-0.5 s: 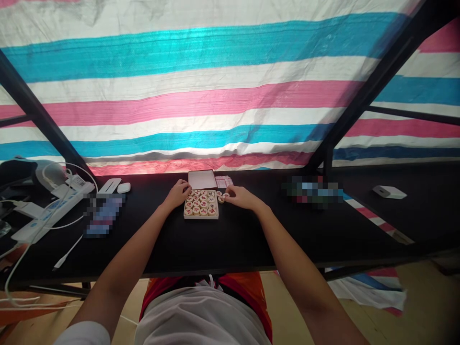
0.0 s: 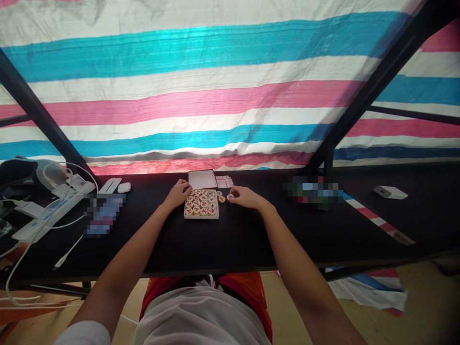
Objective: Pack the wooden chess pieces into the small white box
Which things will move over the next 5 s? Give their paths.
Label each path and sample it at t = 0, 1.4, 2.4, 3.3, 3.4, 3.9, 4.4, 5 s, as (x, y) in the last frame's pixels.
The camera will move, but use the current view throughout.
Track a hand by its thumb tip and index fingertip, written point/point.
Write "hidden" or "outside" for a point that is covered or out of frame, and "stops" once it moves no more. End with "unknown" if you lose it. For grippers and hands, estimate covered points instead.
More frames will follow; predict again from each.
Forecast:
round wooden chess piece: (230, 197) (222, 204) stops
right hand: (230, 199)/(232, 198) (222, 210)/(217, 190) (223, 210)/(216, 192) (219, 207)/(216, 192) (219, 207)/(215, 193) (218, 197)/(213, 197) (217, 202)/(212, 195) (212, 208)/(212, 205)

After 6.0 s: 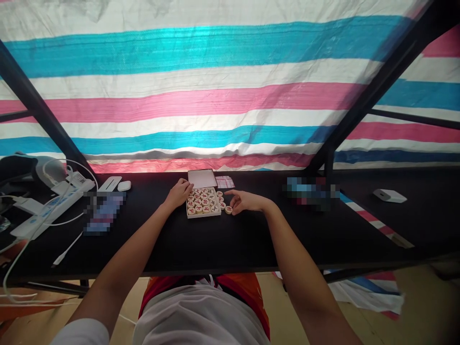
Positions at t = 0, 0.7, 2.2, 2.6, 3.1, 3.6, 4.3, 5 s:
round wooden chess piece: hidden hidden (209, 203) (209, 201) (232, 184) (225, 191) stops
right hand: (234, 215)/(223, 196) (226, 204)/(221, 197) (205, 212)/(206, 204) (208, 209)/(207, 203) (232, 187)/(230, 181) (228, 195)/(222, 188) (225, 197)/(220, 190) (209, 201)/(208, 198)

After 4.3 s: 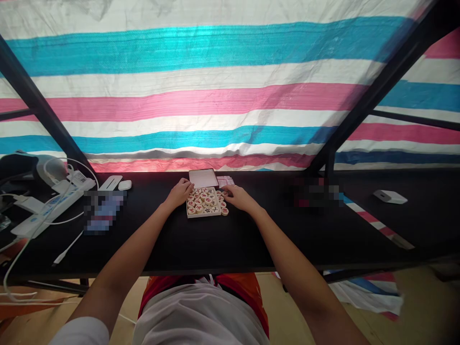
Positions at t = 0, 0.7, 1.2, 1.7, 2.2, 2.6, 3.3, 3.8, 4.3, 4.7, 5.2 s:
round wooden chess piece: hidden (211, 196) (232, 198) (227, 197) stops
round wooden chess piece: hidden hidden hidden hidden hidden (206, 197) (239, 198) (232, 205) (229, 203) stops
right hand: (225, 197)/(221, 190) (210, 201)/(208, 198) (236, 203)/(231, 190) (231, 203)/(225, 190) (229, 188)/(225, 182) (208, 201)/(201, 198) (242, 204)/(234, 191) (238, 208)/(229, 195) (234, 207)/(232, 200) (234, 207)/(236, 204) (229, 215)/(235, 208)

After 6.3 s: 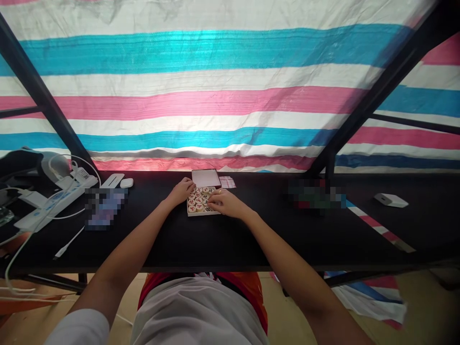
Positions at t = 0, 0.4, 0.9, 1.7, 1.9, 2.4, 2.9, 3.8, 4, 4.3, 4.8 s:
round wooden chess piece: hidden (210, 196) (210, 194) (235, 206) (234, 206) stops
round wooden chess piece: hidden hidden hidden hidden hidden hidden hidden hidden (203, 195) (205, 195) (215, 191)
left hand: (195, 185)/(196, 188) (194, 185)/(196, 189) (195, 185)/(196, 189) (195, 185)/(196, 188) (195, 185)/(196, 188) (195, 185)/(196, 189) (194, 184)/(195, 188) (203, 191)/(200, 191) (207, 194)/(203, 194) (209, 198)/(206, 197) (215, 201)/(213, 199)
right hand: (208, 204)/(207, 205) (209, 201)/(205, 195) (210, 199)/(206, 198) (235, 214)/(233, 200) (234, 214)/(230, 199) (230, 212)/(227, 190) (231, 193)/(227, 191) (230, 195)/(227, 191) (230, 195)/(227, 191) (230, 195)/(227, 191) (219, 192)/(218, 190)

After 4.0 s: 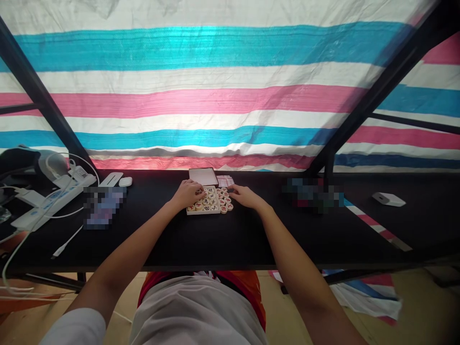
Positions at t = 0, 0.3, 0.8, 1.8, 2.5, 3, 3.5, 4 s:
round wooden chess piece: (202, 194) (204, 194) (215, 191) (232, 192) (230, 191) (229, 192) hidden hidden
left hand: (206, 193)/(203, 193) (209, 198)/(205, 197) (214, 200)/(213, 198) (186, 184)/(188, 186) stops
right hand: (229, 194)/(227, 190) (229, 195)/(227, 190) (219, 191)/(217, 189) (233, 191)/(233, 192) (232, 190)/(230, 191) (234, 187)/(229, 183) (228, 189)/(221, 188) (229, 187)/(221, 187)

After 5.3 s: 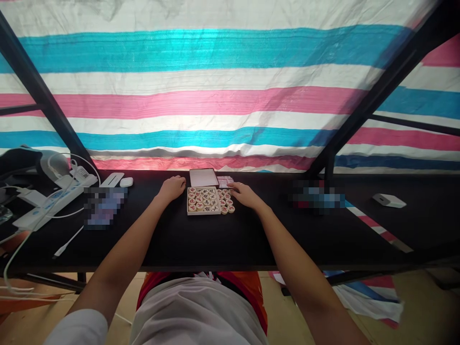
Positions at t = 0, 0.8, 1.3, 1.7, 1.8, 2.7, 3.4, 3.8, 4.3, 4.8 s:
round wooden chess piece: hidden (198, 194) (197, 195) (195, 194) (196, 194) (213, 191) (246, 186) (242, 197) (236, 201) (234, 199)
left hand: (186, 183)/(186, 185) (202, 196)/(201, 195) (199, 199)/(200, 198) (199, 199)/(198, 198) (200, 197)/(199, 196) (214, 197)/(211, 193) (194, 188)/(193, 189) (196, 191)/(194, 190) stops
right hand: (232, 191)/(226, 186) (231, 191)/(227, 187) (231, 191)/(227, 187) (231, 191)/(227, 187) (231, 191)/(227, 187) (218, 193)/(214, 191) (244, 186)/(247, 187) (240, 197)/(245, 198) (232, 201)/(238, 201) (233, 198)/(236, 198)

